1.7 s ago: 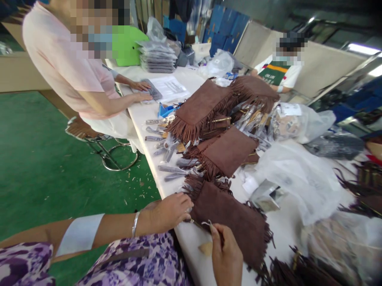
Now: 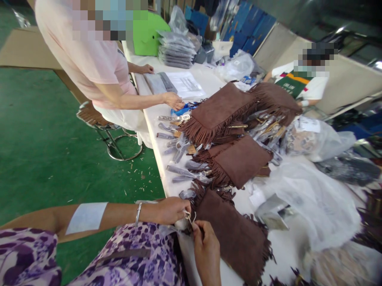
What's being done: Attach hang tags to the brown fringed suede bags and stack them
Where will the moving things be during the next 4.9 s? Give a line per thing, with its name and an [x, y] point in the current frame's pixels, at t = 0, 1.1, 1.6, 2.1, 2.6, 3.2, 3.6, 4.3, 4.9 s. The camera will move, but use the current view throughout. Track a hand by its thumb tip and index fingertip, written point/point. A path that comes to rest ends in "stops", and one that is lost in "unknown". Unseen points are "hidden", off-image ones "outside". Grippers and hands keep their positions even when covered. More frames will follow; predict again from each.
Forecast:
left hand: [185, 215]/[189, 216] [184, 216]/[190, 219] [184, 217]/[192, 217] [184, 217]/[192, 216] [185, 219]/[189, 218] [184, 219]/[189, 218] [185, 220]/[185, 222] [189, 220]/[183, 221] [193, 218]/[191, 218]
right hand: [199, 225]/[195, 228] [199, 225]/[195, 226] [200, 230]/[197, 233] [199, 229]/[195, 232] [198, 226]/[194, 216] [196, 222]/[191, 219] [194, 221]/[191, 219] [190, 235]/[188, 222] [197, 227]/[195, 227]

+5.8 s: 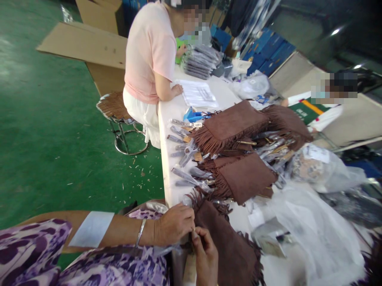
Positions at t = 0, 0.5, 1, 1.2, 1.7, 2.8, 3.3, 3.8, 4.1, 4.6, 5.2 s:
kraft paper hang tag with string: [190, 269] [190, 270] hidden hidden hidden hidden hidden [181, 257] [182, 257] [185, 262] hidden
left hand: [195, 228]/[191, 229] [189, 228]/[187, 227] [179, 216]/[178, 217] [178, 227]/[181, 223] [180, 230]/[180, 229] [172, 225]/[179, 224] [183, 225]/[181, 223] [182, 225]/[193, 225] [190, 234]/[193, 231] [188, 247]/[183, 246] [182, 247]/[176, 254]
right hand: [195, 235]/[193, 234] [192, 233]/[187, 229] [191, 235]/[189, 230] [191, 235]/[186, 234] [189, 241]/[186, 243] [187, 238]/[183, 241] [186, 239]/[181, 240] [198, 240]/[194, 240] [198, 238]/[194, 239] [192, 250]/[189, 238] [190, 246]/[184, 254]

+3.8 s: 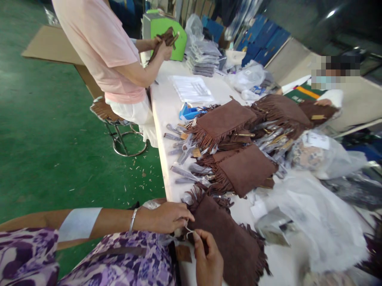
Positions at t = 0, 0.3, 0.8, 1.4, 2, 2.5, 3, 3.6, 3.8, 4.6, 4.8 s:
left hand: [184, 222]/[195, 221] [192, 230]/[195, 227] [190, 243]/[185, 243] [184, 243]/[179, 251] [181, 248]/[176, 241] [176, 239]/[176, 235] [176, 229]/[178, 223] [173, 221]/[179, 220] [171, 220]/[180, 219] [180, 220]/[183, 215] [182, 218]/[185, 216]
right hand: [200, 235]/[196, 235] [200, 234]/[196, 234] [195, 245]/[192, 234] [192, 242]/[187, 250] [183, 242]/[181, 247] [181, 239]/[178, 241] [189, 229]/[187, 231] [188, 227]/[186, 230] [188, 227]/[185, 229] [184, 229]/[182, 229] [184, 228]/[182, 226]

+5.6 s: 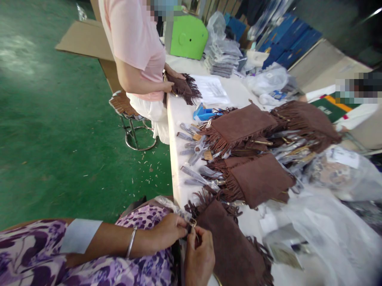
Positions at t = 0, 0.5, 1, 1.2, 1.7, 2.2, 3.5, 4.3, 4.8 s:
brown fringed suede bag: [230, 244] [231, 246] [231, 250] [233, 250] [234, 248] [236, 249] [237, 247] [238, 254] [238, 256]
left hand: [186, 233]/[187, 237] [192, 230]/[186, 231] [183, 216]/[179, 221] [186, 209]/[182, 214] [190, 199]/[186, 204] [193, 218]/[193, 221] [195, 218]/[192, 220] [194, 224]/[191, 223] [193, 220]/[192, 221]
right hand: [195, 231]/[194, 232] [192, 235]/[190, 233] [198, 244]/[200, 234] [208, 237]/[206, 233] [192, 222]/[187, 222] [195, 226]/[190, 223] [194, 224]/[189, 225] [196, 224]/[191, 227] [200, 228]/[195, 230]

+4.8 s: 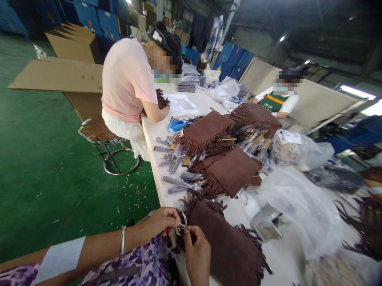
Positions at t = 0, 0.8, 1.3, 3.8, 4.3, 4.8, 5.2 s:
brown fringed suede bag: [224, 242] [222, 243] [223, 246] [207, 216] [209, 213] [213, 113] [209, 120]
left hand: [180, 223]/[179, 226] [179, 244]/[189, 230] [182, 239]/[182, 237] [194, 206]/[199, 202] [200, 223]/[206, 207] unknown
right hand: [187, 229]/[184, 233] [191, 240]/[189, 238] [189, 238]/[188, 241] unknown

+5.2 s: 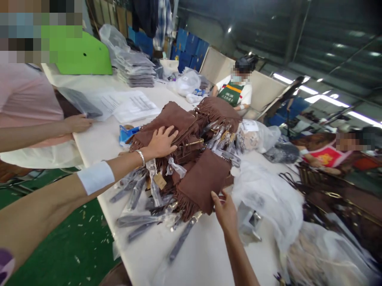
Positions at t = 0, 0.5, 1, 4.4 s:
brown fringed suede bag: [205, 181] [216, 217] outside outside
left hand: [176, 146]/[177, 132] [184, 170]/[183, 164] outside outside/[280, 284]
right hand: [216, 191]/[220, 190] [239, 237]/[230, 225] outside outside

